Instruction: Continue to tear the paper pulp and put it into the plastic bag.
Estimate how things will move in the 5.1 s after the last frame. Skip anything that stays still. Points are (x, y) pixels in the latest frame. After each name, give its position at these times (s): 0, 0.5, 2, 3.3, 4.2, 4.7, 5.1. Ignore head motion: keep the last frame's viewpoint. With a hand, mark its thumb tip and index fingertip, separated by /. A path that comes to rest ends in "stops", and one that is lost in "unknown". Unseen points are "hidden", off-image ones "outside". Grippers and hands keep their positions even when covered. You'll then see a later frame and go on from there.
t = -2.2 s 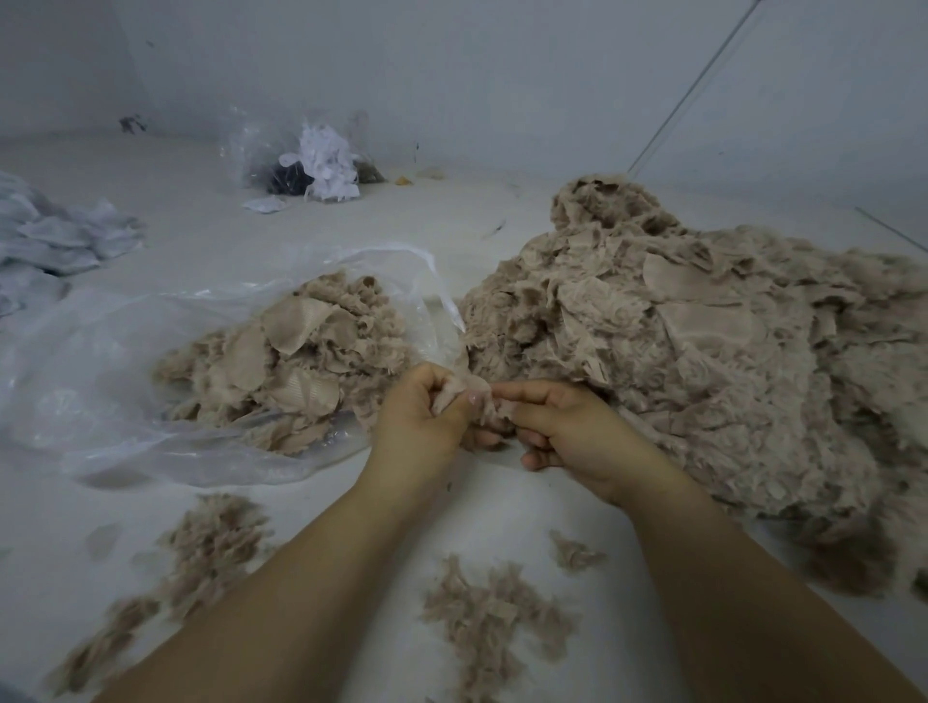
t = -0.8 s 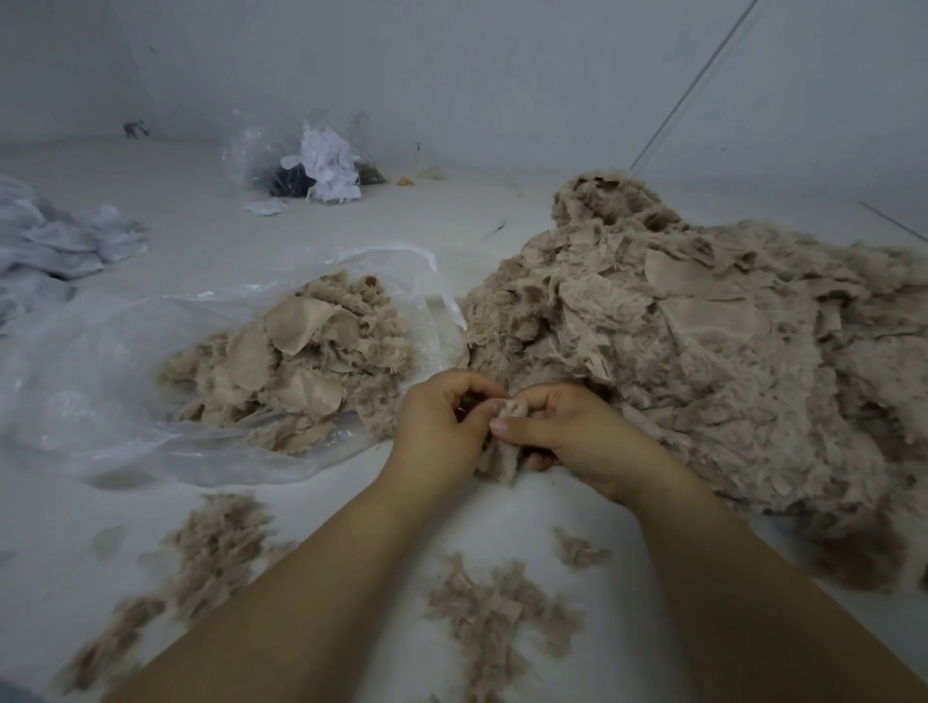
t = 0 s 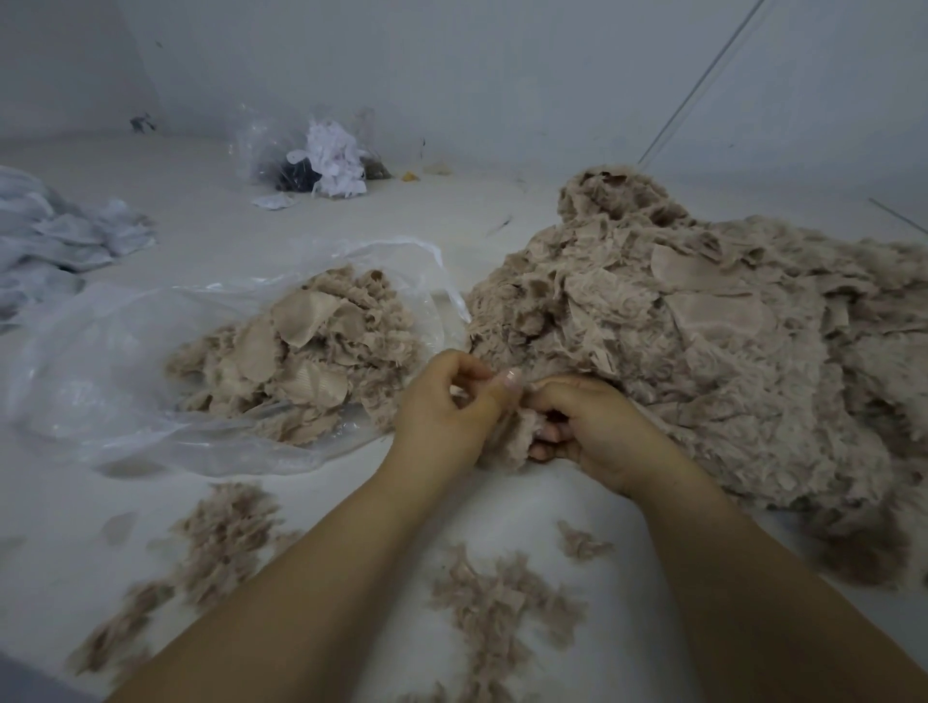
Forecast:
beige pulp piece: (513, 432) (508, 425) (509, 406) (509, 409) hidden hidden hidden
beige pulp piece: hidden hidden hidden hidden (495, 415) (498, 414) (515, 417)
left hand: (513, 373)/(497, 387) (492, 392)/(495, 406) (483, 398)/(484, 409) (505, 413)/(494, 446) (500, 430)/(492, 423) (478, 392)/(482, 407) (506, 416)/(508, 425)
right hand: (522, 404)/(527, 414) (499, 400)/(500, 415) (503, 388)/(496, 417) (509, 375)/(497, 413) (512, 380)/(482, 387) (508, 380)/(511, 407) (513, 372)/(491, 390)

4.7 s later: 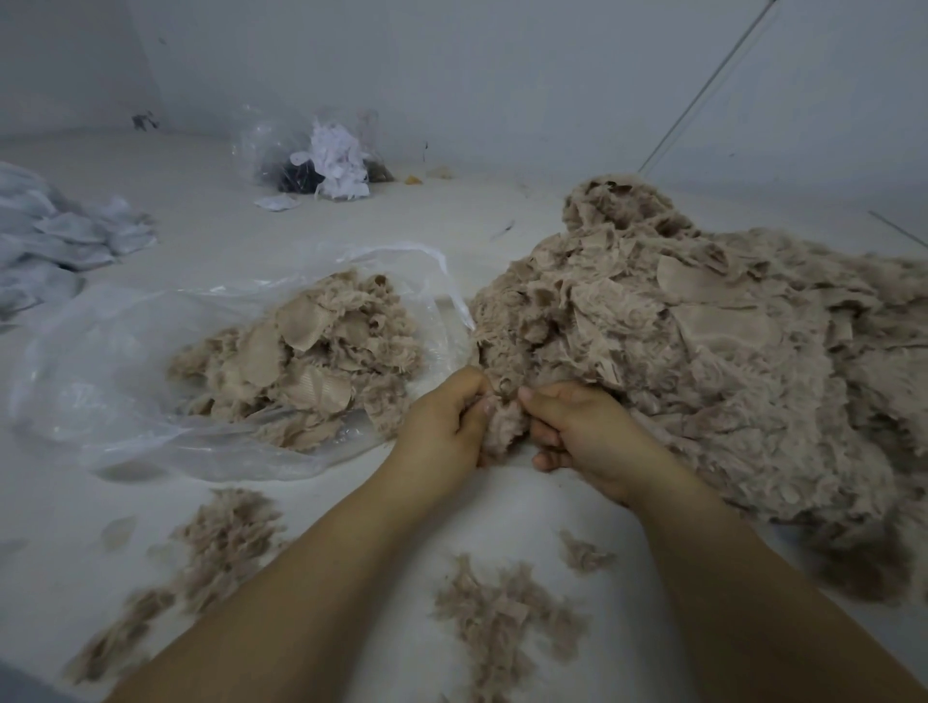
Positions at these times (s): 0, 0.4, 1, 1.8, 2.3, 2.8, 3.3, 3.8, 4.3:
beige pulp piece: (502, 422) (519, 425) (497, 396) (501, 398) (507, 405) (512, 407) (520, 399) (513, 402) (509, 401)
left hand: (482, 399)/(486, 414) (510, 424)/(512, 433) (468, 380)/(472, 396) (469, 389)/(473, 400) (455, 376)/(465, 388) (520, 401)/(476, 446) (506, 513)/(485, 520) (522, 440)/(477, 453) (491, 379)/(479, 437)
right hand: (513, 387)/(515, 415) (517, 380)/(495, 397) (514, 376)/(509, 415) (500, 423)/(495, 423) (502, 408)/(497, 422) (507, 405)/(522, 427) (515, 396)/(512, 412) (504, 415)/(527, 430) (509, 398)/(532, 428)

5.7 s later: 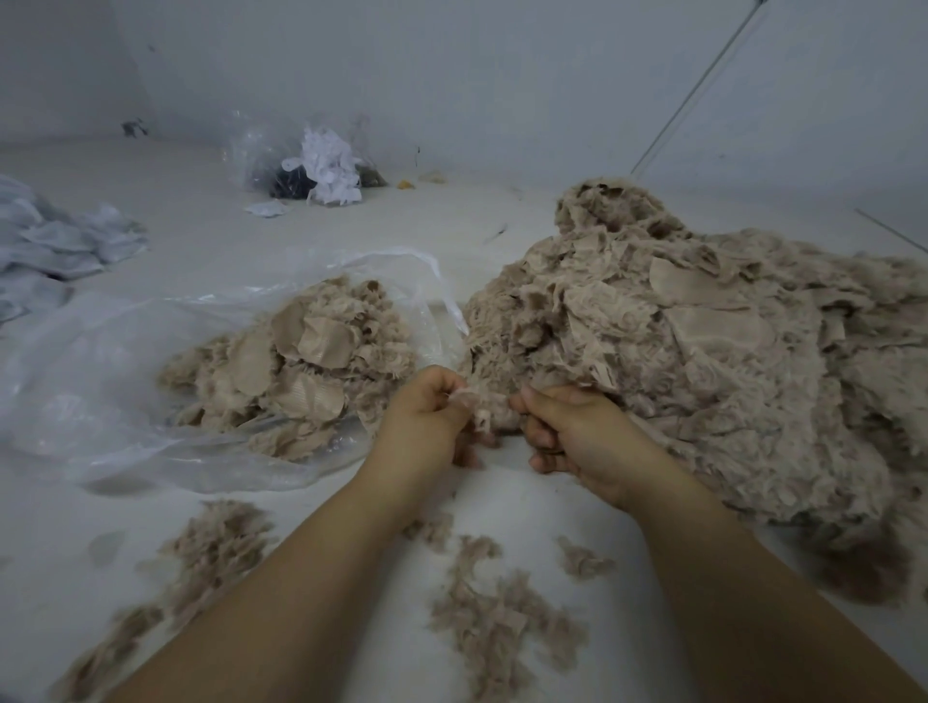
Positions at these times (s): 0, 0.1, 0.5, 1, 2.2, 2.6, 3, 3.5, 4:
beige pulp piece: (490, 409) (483, 405) (497, 417) (496, 430) (485, 411) (491, 413) (505, 423) (496, 441) (507, 448)
left hand: (465, 394)/(468, 404) (462, 389)/(462, 397) (488, 415)/(491, 412) (480, 437)/(476, 423) (503, 415)/(498, 421) (463, 378)/(471, 417) (499, 413)/(480, 437) (491, 408)/(480, 423) (477, 401)/(487, 415)
right hand: (517, 384)/(504, 410) (514, 389)/(500, 411) (509, 378)/(485, 415) (511, 379)/(489, 414) (498, 401)/(493, 423) (487, 414)/(489, 422) (505, 383)/(485, 420) (492, 413)/(484, 438) (492, 411)/(485, 440)

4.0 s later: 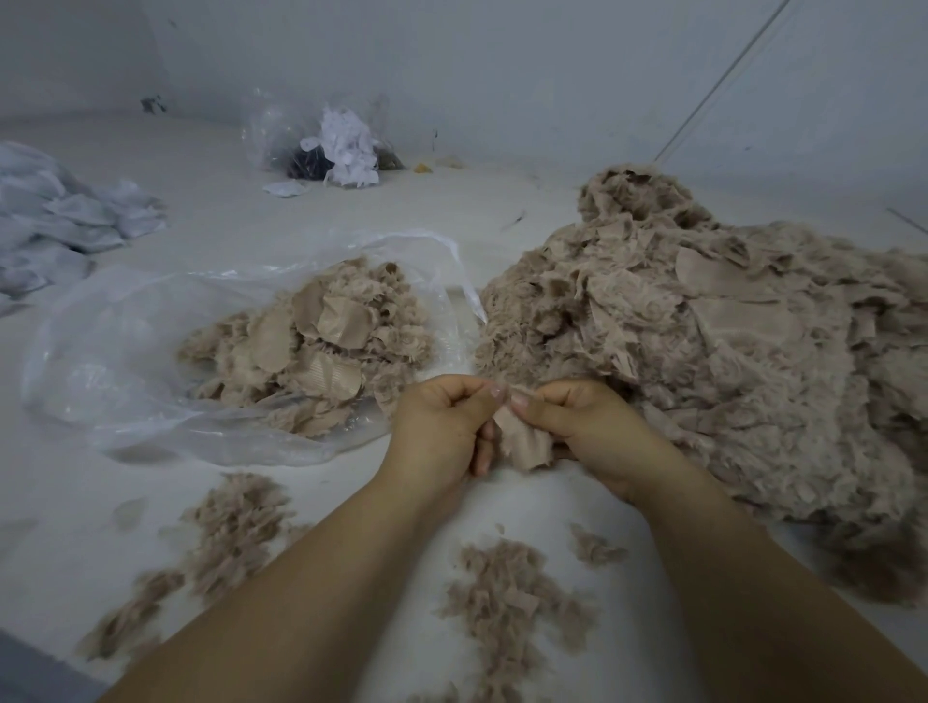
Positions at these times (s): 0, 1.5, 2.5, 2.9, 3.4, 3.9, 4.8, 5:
beige pulp piece: (522, 433) (463, 354) hidden hidden hidden hidden hidden hidden
beige pulp piece: hidden hidden (513, 413) (506, 417) (514, 426) (497, 413) (486, 392) (480, 391)
left hand: (494, 386)/(503, 400) (458, 366)/(475, 369) (486, 399)/(493, 414) (481, 412)/(462, 432) (501, 426)/(488, 415) (520, 424)/(485, 389) (444, 370)/(435, 343) (424, 362)/(419, 338)
right hand: (510, 396)/(500, 425) (533, 366)/(522, 408) (531, 377)/(506, 384) (528, 377)/(502, 392) (522, 377)/(504, 404) (521, 381)/(503, 403) (531, 397)/(531, 401) (530, 393)/(530, 402)

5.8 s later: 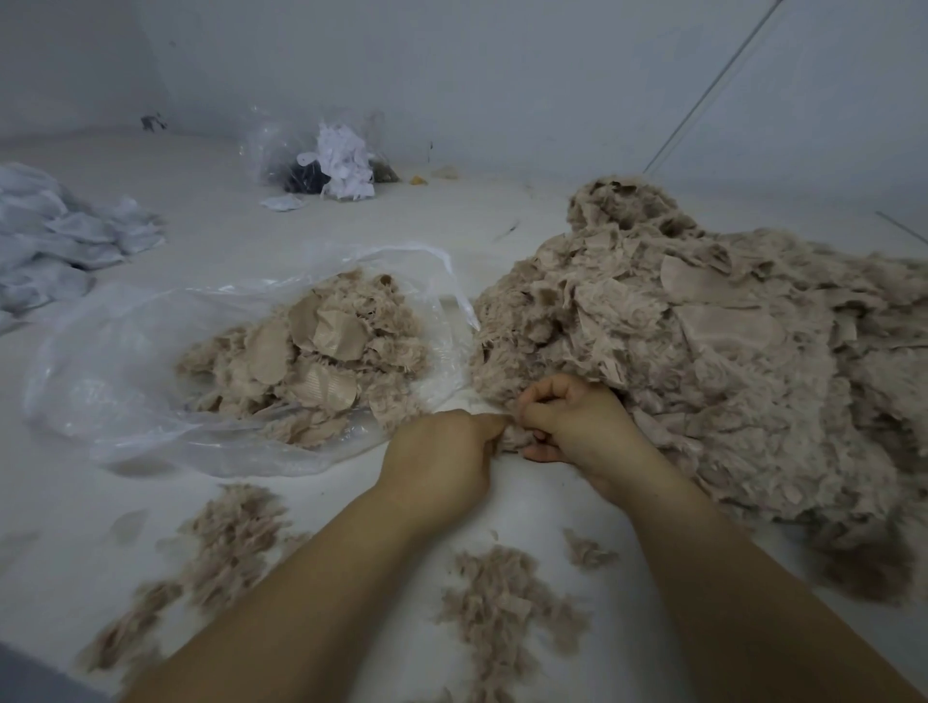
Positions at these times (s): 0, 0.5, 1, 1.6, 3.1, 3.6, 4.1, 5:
beige pulp piece: (513, 435) (504, 439) (504, 429) (512, 401) (505, 409) (513, 419) (523, 425) (529, 422)
left hand: (484, 426)/(519, 404) (480, 430)/(480, 410) (482, 416)/(481, 424) (487, 411)/(509, 373) (473, 392)/(458, 424) (529, 429)/(513, 475) (512, 551)/(519, 546) (502, 491)/(512, 504)
right hand: (511, 416)/(516, 408) (503, 427)/(493, 422) (503, 414)/(494, 420) (522, 375)/(498, 413) (528, 399)/(522, 407) (522, 421)/(517, 407) (519, 412)/(519, 412) (523, 405)/(517, 410)

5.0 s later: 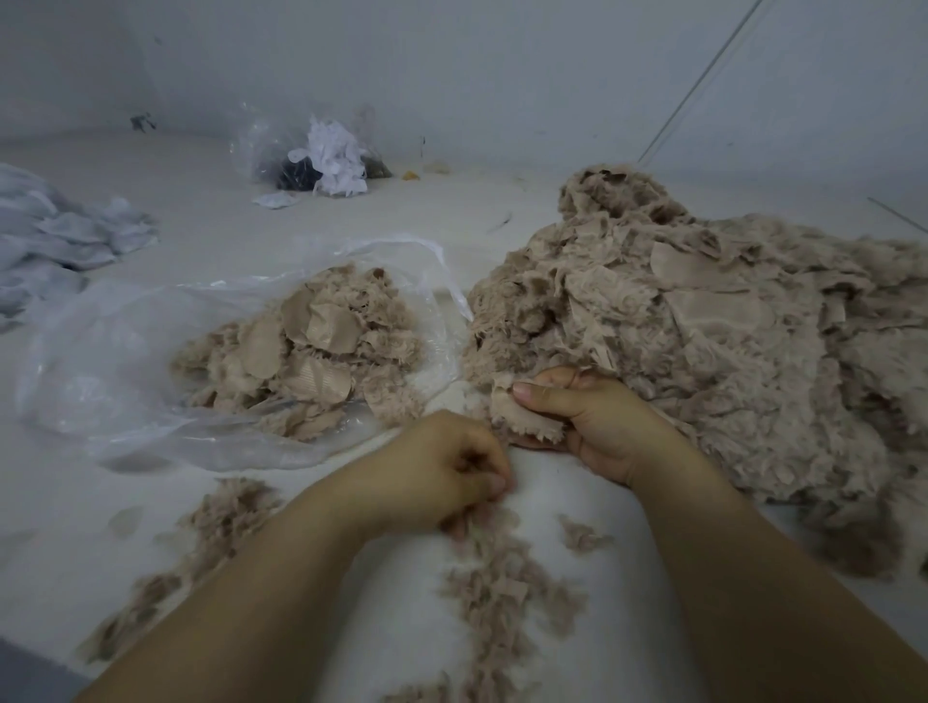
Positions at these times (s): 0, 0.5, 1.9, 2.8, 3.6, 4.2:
beige pulp piece: hidden hidden (511, 413) (474, 404) (524, 416) (513, 430)
left hand: (497, 478)/(507, 490) (523, 479)/(561, 490) (495, 424)/(486, 429) (462, 371)/(461, 382) (537, 407)/(533, 392) (485, 394)/(483, 384)
right hand: (516, 393)/(510, 398) (515, 387)/(525, 403) (523, 369)/(498, 390) (516, 394)/(511, 390) (506, 385)/(518, 410) (514, 411)/(516, 413)

